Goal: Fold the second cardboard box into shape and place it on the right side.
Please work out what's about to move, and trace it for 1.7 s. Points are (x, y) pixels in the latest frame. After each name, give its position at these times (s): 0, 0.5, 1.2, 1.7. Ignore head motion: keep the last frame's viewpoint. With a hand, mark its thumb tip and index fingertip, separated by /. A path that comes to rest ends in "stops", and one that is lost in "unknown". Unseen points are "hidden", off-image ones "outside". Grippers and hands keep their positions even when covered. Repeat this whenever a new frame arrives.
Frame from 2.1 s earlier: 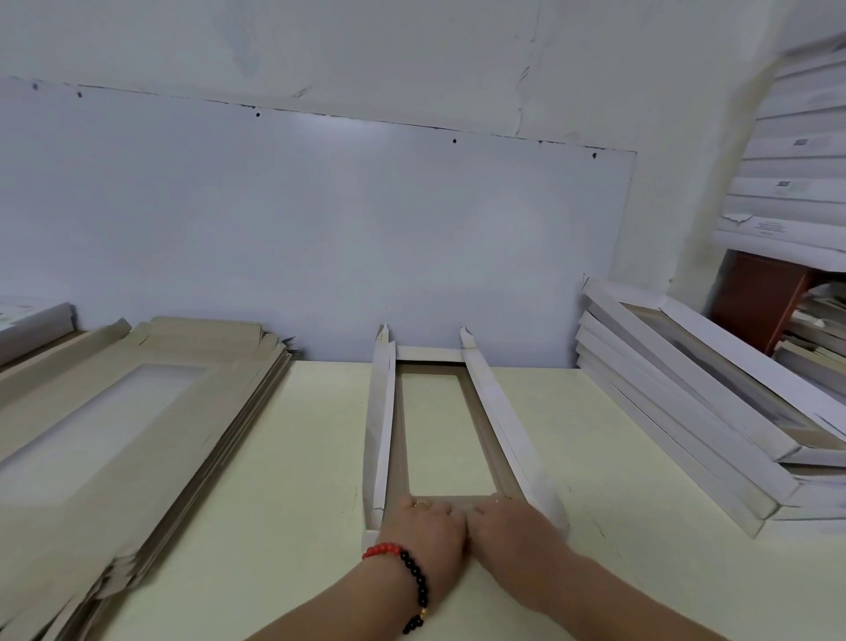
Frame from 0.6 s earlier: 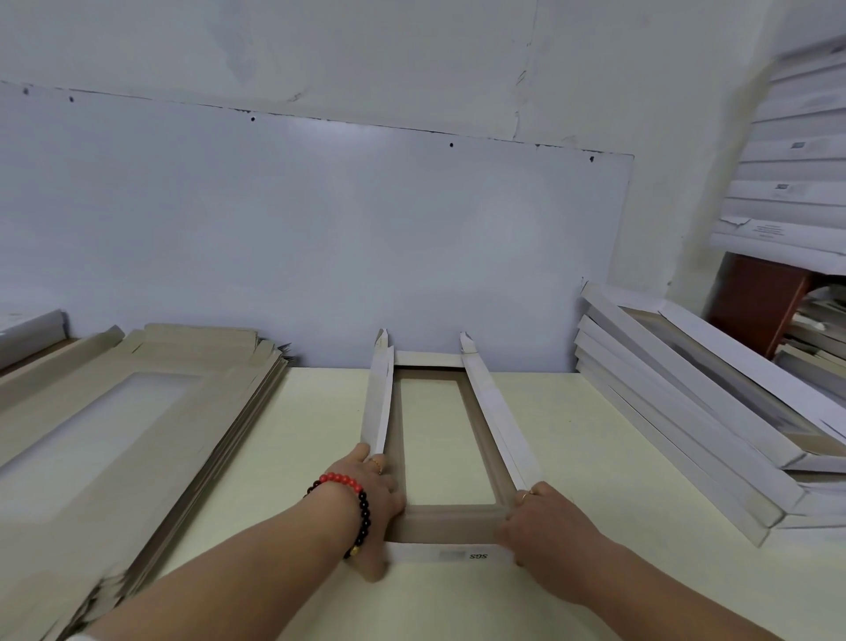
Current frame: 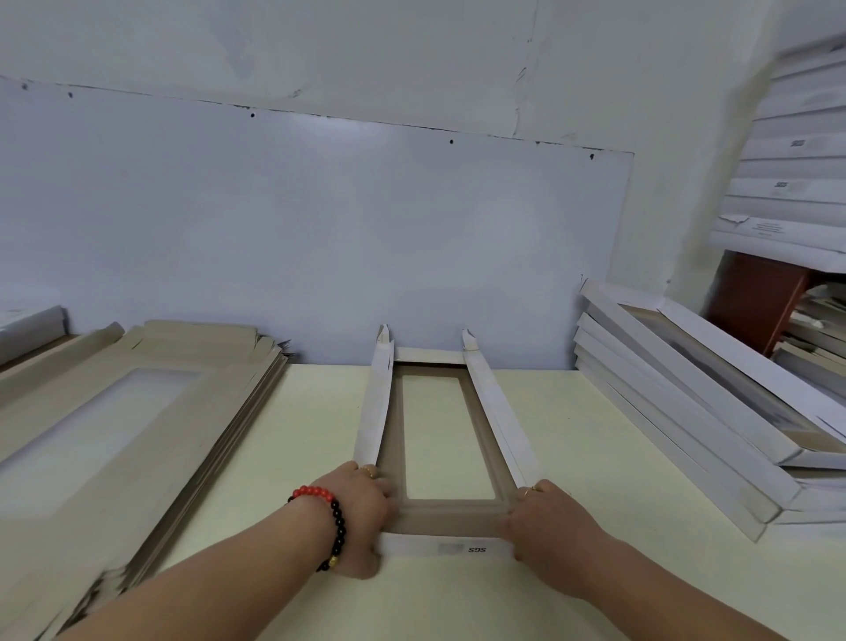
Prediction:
left hand: (375, 540)/(380, 516) (371, 546)/(370, 529) (372, 549)/(360, 531) (373, 541)/(373, 536)

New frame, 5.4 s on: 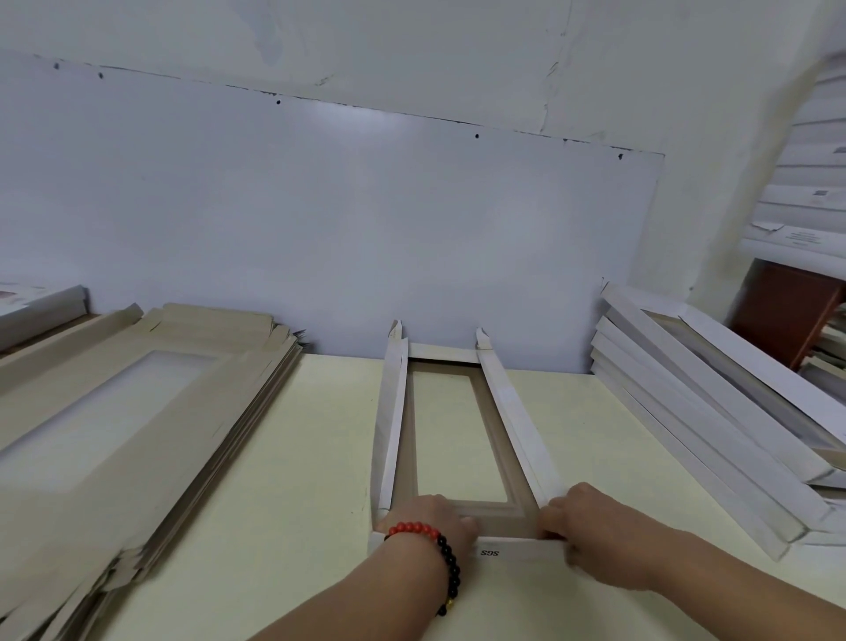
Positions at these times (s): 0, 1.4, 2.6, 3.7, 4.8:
white cardboard box lid with clear window: (452, 428) (457, 453) (446, 456) (454, 449) (471, 452)
left hand: (464, 521)/(436, 515) (402, 631)/(396, 601) (496, 546)/(513, 523) (388, 531)/(417, 531) (396, 495)/(417, 498)
right hand: (573, 532)/(545, 539) (453, 546)/(452, 542) (567, 616)/(552, 587) (518, 609)/(469, 517) (561, 629)/(556, 575)

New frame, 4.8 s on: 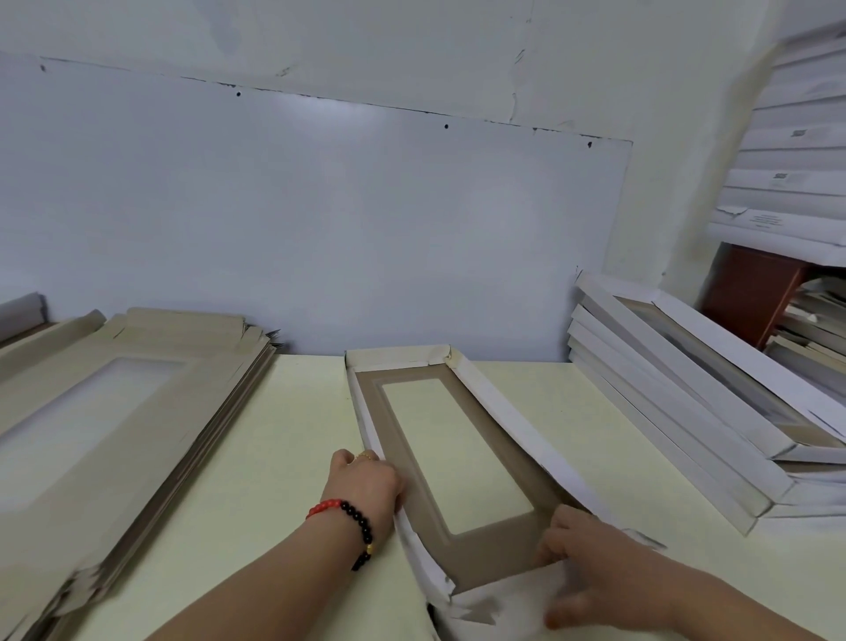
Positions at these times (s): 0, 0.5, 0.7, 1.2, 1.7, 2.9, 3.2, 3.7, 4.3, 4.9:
white cardboard box lid with clear window: (447, 447) (449, 448) (447, 443) (444, 426) stops
left hand: (373, 495)/(395, 496) (384, 514)/(403, 501) (416, 568)/(433, 541) (415, 538)/(399, 544) (398, 573)/(389, 570) (429, 608)/(406, 535) (429, 605)/(416, 527) (390, 530)/(430, 489) (382, 546)/(415, 533) (401, 580)/(407, 534)

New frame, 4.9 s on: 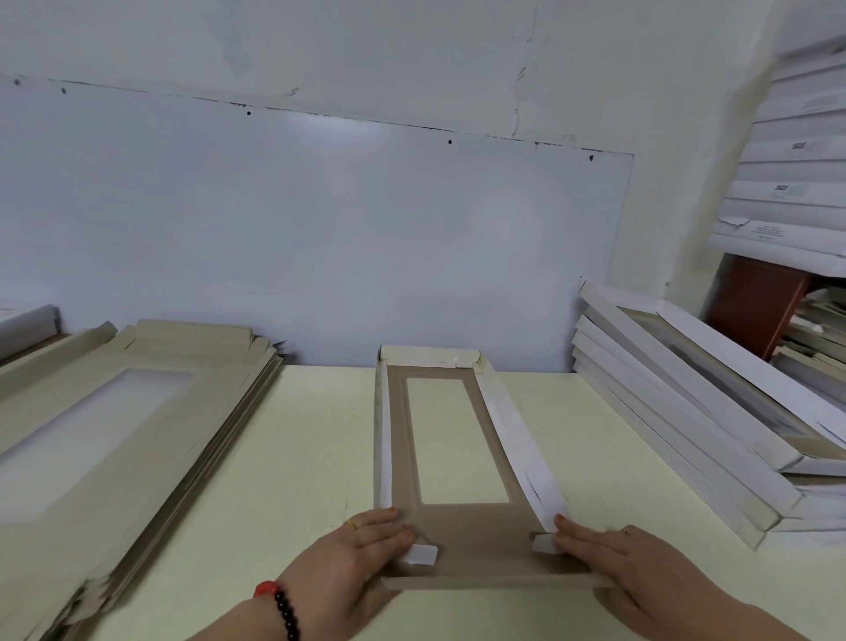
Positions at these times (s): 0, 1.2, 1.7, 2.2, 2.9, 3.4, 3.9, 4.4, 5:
left hand: (405, 592)/(412, 546) (401, 508)/(412, 472) (415, 557)/(396, 564) (433, 530)/(435, 529) (399, 527)/(406, 534) (397, 534)/(400, 548) (404, 587)/(403, 519) (384, 529)/(402, 521) (395, 524)/(407, 523)
right hand: (617, 638)/(552, 564) (570, 520)/(559, 481) (562, 517)/(550, 531) (460, 539)/(475, 561) (574, 577)/(578, 562) (503, 613)/(508, 583) (465, 618)/(476, 581) stops

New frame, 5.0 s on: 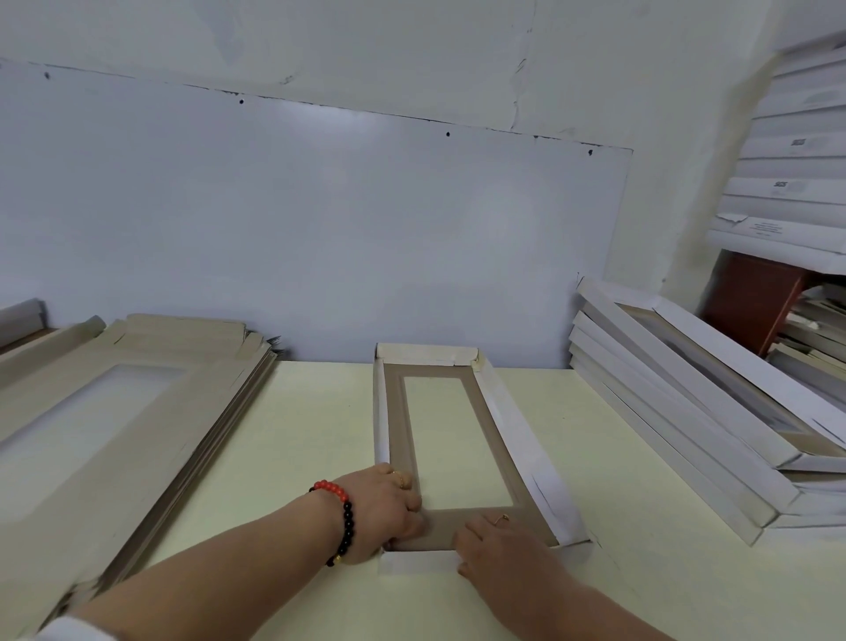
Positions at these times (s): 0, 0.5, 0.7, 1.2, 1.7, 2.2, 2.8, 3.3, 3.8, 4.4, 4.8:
white cardboard box lid with clear window: (449, 436) (449, 437) (448, 437) (447, 437) (448, 437) (448, 439) (447, 438) (426, 439) stops
left hand: (393, 522)/(405, 521) (368, 534)/(386, 540) (373, 538)/(385, 538) (371, 539)/(383, 552) (376, 556)/(391, 554) (362, 544)/(389, 541) (401, 544)/(391, 543) (431, 552)/(434, 542) (453, 561)/(462, 542) (458, 565)/(470, 537) (456, 567)/(473, 543)
right hand: (461, 612)/(471, 578) (461, 620)/(472, 585) (455, 616)/(467, 583) (444, 548)/(439, 527) (451, 626)/(460, 585) (447, 627)/(458, 591) (459, 581)/(464, 570) (498, 628)/(503, 596) (519, 491)/(491, 498) (524, 511)/(498, 519) (529, 549)/(503, 556)

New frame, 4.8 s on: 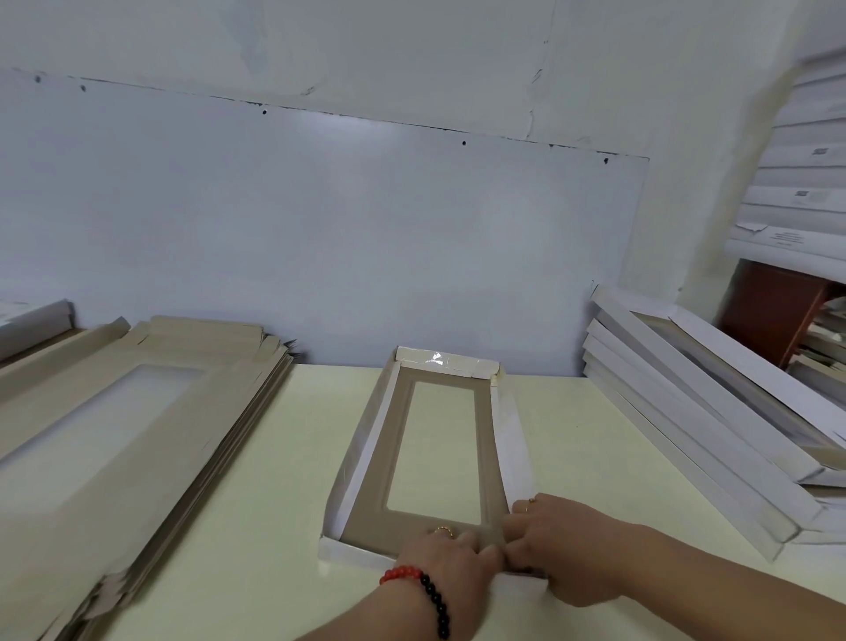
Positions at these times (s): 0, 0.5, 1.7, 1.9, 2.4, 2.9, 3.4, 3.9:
white cardboard box lid with clear window: (438, 447) (439, 447) (467, 458) (487, 468) (493, 473) (466, 475) (463, 478) (451, 470)
left hand: (469, 573)/(486, 549) (468, 576)/(495, 551) (460, 603)/(443, 578) (407, 555)/(412, 534) (374, 543)/(366, 544) (317, 531)/(302, 543) (283, 505)/(282, 512) (291, 497)/(287, 472)
right hand: (543, 557)/(517, 563) (547, 577)/(535, 569) (453, 556)/(455, 543) (481, 533)/(477, 531) (593, 522)/(596, 531) (641, 547)/(652, 549) (648, 591)/(658, 589) (623, 592)/(628, 570)

